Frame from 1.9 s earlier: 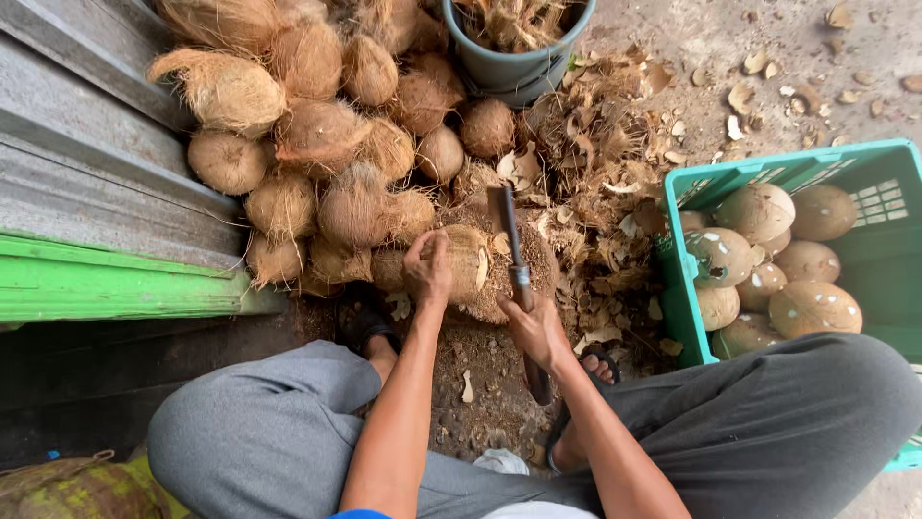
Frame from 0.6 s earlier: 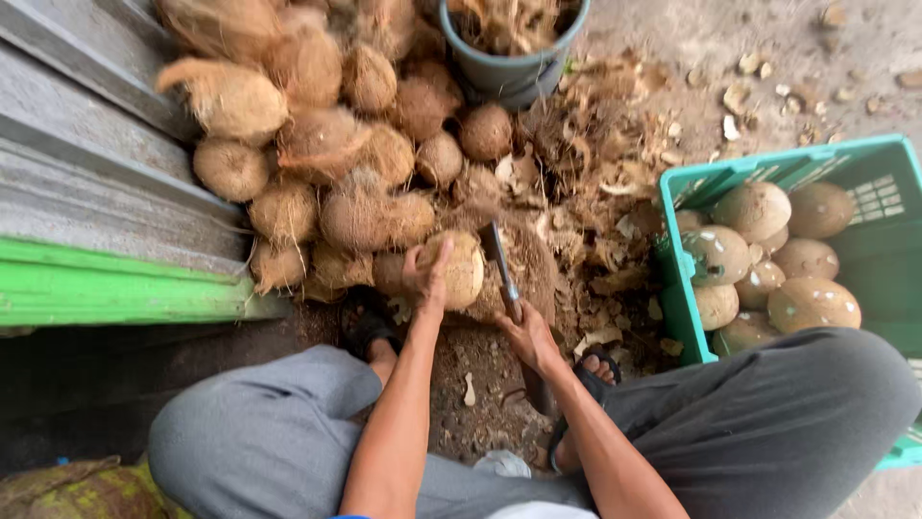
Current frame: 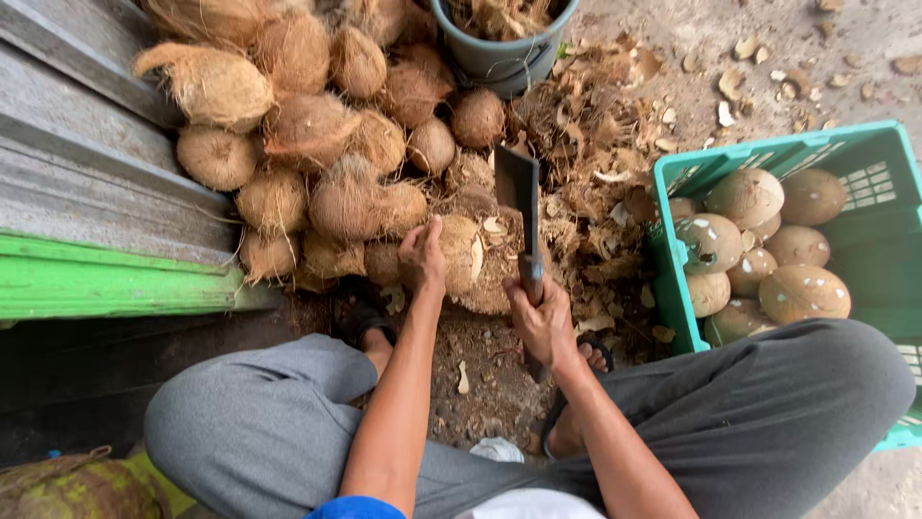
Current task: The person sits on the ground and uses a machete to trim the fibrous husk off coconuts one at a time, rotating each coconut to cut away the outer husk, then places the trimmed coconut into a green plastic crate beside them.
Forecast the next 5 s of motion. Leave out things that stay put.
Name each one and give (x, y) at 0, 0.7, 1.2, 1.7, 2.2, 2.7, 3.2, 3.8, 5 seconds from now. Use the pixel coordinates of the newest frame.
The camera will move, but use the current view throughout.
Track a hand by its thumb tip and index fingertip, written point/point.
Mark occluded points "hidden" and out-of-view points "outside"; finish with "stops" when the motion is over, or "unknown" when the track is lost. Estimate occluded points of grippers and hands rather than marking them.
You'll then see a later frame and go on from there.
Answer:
machete with wooden handle: (530, 262) (510, 274) (528, 259) (511, 281) (505, 285) (523, 278) (500, 285) (503, 278) (533, 257)
left hand: (433, 220)/(435, 233) (435, 212)/(425, 214) (444, 220)/(444, 229) (442, 228)/(439, 235) (445, 243)/(429, 228) (430, 226)/(431, 235) (430, 223)/(425, 228) (433, 228)/(435, 237) (433, 220)/(435, 235)
right hand: (508, 289)/(516, 304) (500, 300)/(505, 313) (512, 287)/(513, 302) (502, 298)/(507, 313) (495, 311)/(508, 323) (495, 296)/(504, 314) (487, 300)/(497, 317) (491, 300)/(499, 315) (515, 286)/(518, 298)

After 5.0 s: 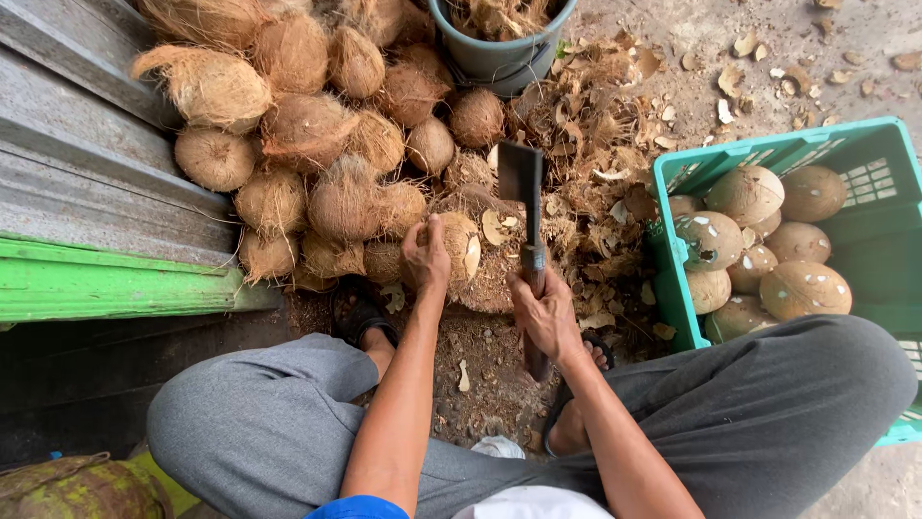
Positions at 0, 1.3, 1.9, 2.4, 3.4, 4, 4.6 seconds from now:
machete with wooden handle: (533, 255) (515, 264) (514, 280) (509, 278) (519, 269) (512, 279) (518, 272)
left hand: (432, 219)/(434, 234) (434, 225)/(429, 233) (451, 238)/(436, 219) (436, 218)/(433, 225) (441, 223)/(442, 233) (470, 233)/(430, 230) (489, 243)/(443, 217)
right hand: (515, 284)/(518, 297) (500, 281)/(499, 293) (505, 308)/(517, 316) (497, 292)/(506, 307) (500, 291)/(505, 309) (503, 302)/(518, 318) (511, 294)/(526, 308)

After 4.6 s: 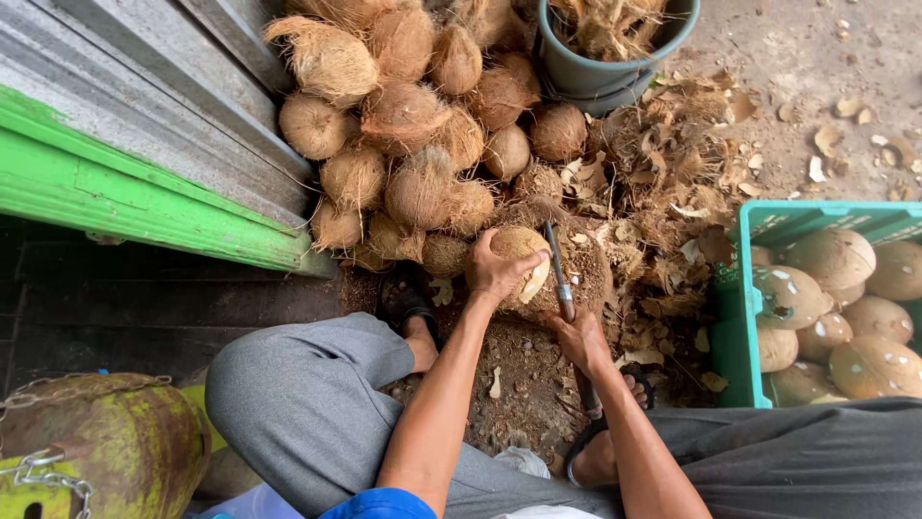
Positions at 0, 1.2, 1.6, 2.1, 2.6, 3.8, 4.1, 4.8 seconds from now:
machete with wooden handle: (563, 291) (568, 294) (563, 292) (557, 288) (574, 280) (576, 291) (568, 297) (589, 301)
partly shelled coconut: (516, 264) (505, 258) (502, 257) (495, 258) (500, 257) stops
left hand: (544, 256)/(500, 223) (499, 219)/(496, 239) (500, 217)/(496, 243) (493, 218)/(488, 240) (490, 221)/(487, 243) (502, 224)/(498, 238) (508, 215)/(497, 226) (507, 223)/(502, 241)
right hand: (551, 312)/(564, 329) (549, 307)/(554, 325) (546, 304)/(550, 322) (542, 309)/(543, 323) (548, 302)/(544, 312) (559, 312)/(565, 320) (564, 307)/(555, 321) (559, 300)/(564, 326)

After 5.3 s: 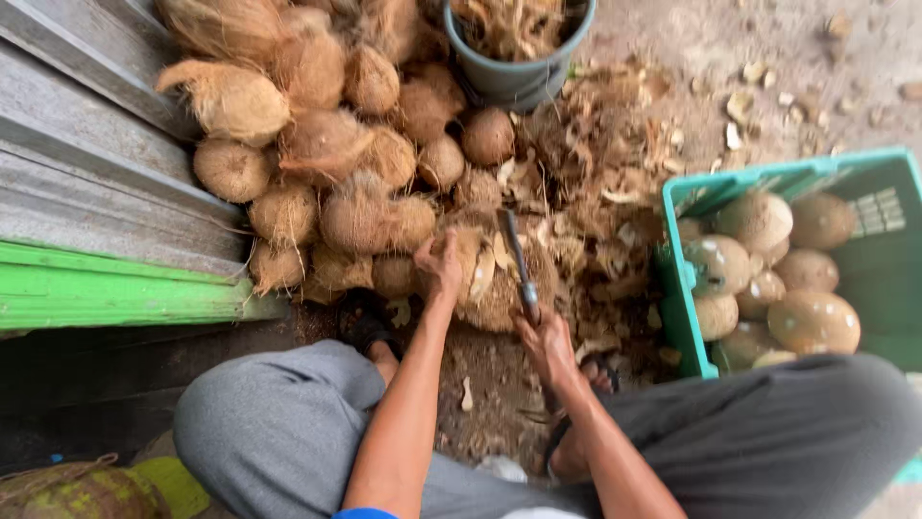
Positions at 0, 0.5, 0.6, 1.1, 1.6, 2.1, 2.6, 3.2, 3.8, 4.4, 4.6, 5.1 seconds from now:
machete with wooden handle: (529, 293) (528, 290) (523, 286) (526, 288) (550, 279) (546, 279) (539, 296) (513, 301) (523, 291) (552, 287) (517, 308) (513, 306)
left hand: (453, 235)/(452, 251) (453, 237)/(442, 251) (461, 242)/(441, 250) (461, 256)/(440, 255) (457, 249)/(439, 251) (440, 246)/(435, 255) (448, 246)/(437, 251) (444, 248)/(438, 260) (457, 253)/(436, 254) (455, 245)/(445, 248) stops
right hand: (517, 313)/(520, 323) (507, 310)/(520, 325) (506, 310)/(518, 326) (508, 311)/(523, 327) (529, 303)/(540, 323) (517, 310)/(526, 329) (509, 305)/(512, 325) (499, 319)/(511, 339) (506, 311)/(520, 327) (524, 313)/(530, 337) (505, 329)/(516, 348) (501, 327)/(510, 347)

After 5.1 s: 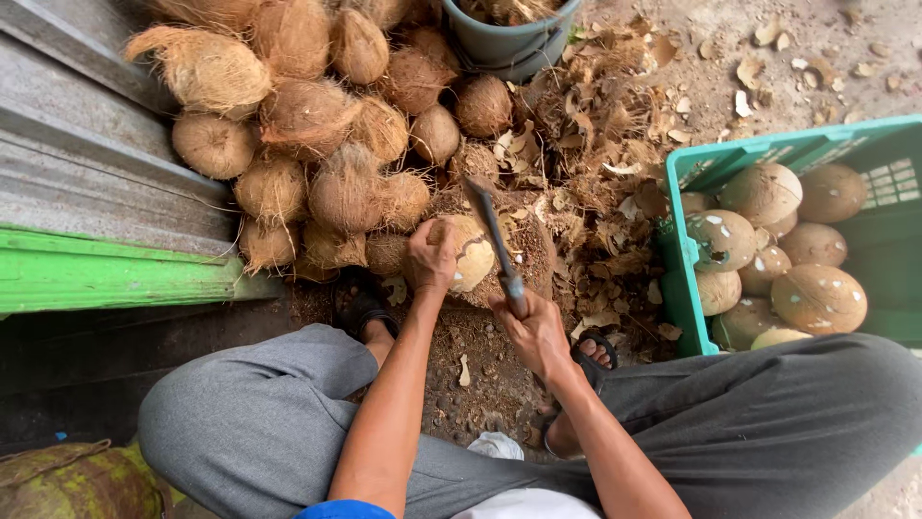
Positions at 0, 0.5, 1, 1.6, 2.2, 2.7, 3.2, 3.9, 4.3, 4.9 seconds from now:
right hand: (499, 305)/(508, 325) (509, 303)/(520, 316) (505, 309)/(515, 322) (506, 297)/(510, 317) (503, 296)/(519, 318) (503, 295)/(513, 316) (500, 298)/(511, 319) (501, 297)/(509, 315) (505, 288)/(508, 307) (494, 297)/(509, 314)

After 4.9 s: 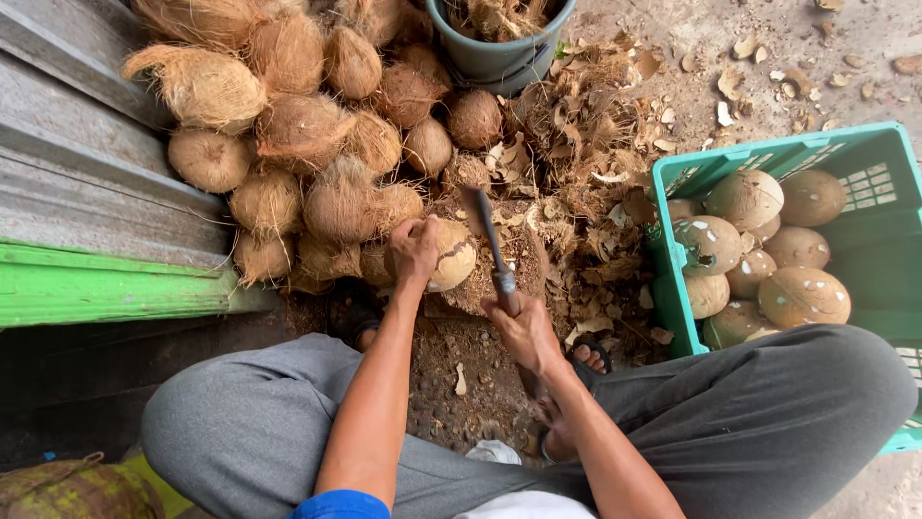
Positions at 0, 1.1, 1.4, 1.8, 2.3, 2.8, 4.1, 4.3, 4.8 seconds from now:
left hand: (431, 218)/(429, 237) (450, 230)/(427, 227) (445, 227)/(431, 224) (437, 208)/(439, 228) (435, 211)/(439, 231) (436, 217)/(438, 237) (434, 214)/(436, 228) (449, 212)/(434, 222) (442, 234)/(420, 222)

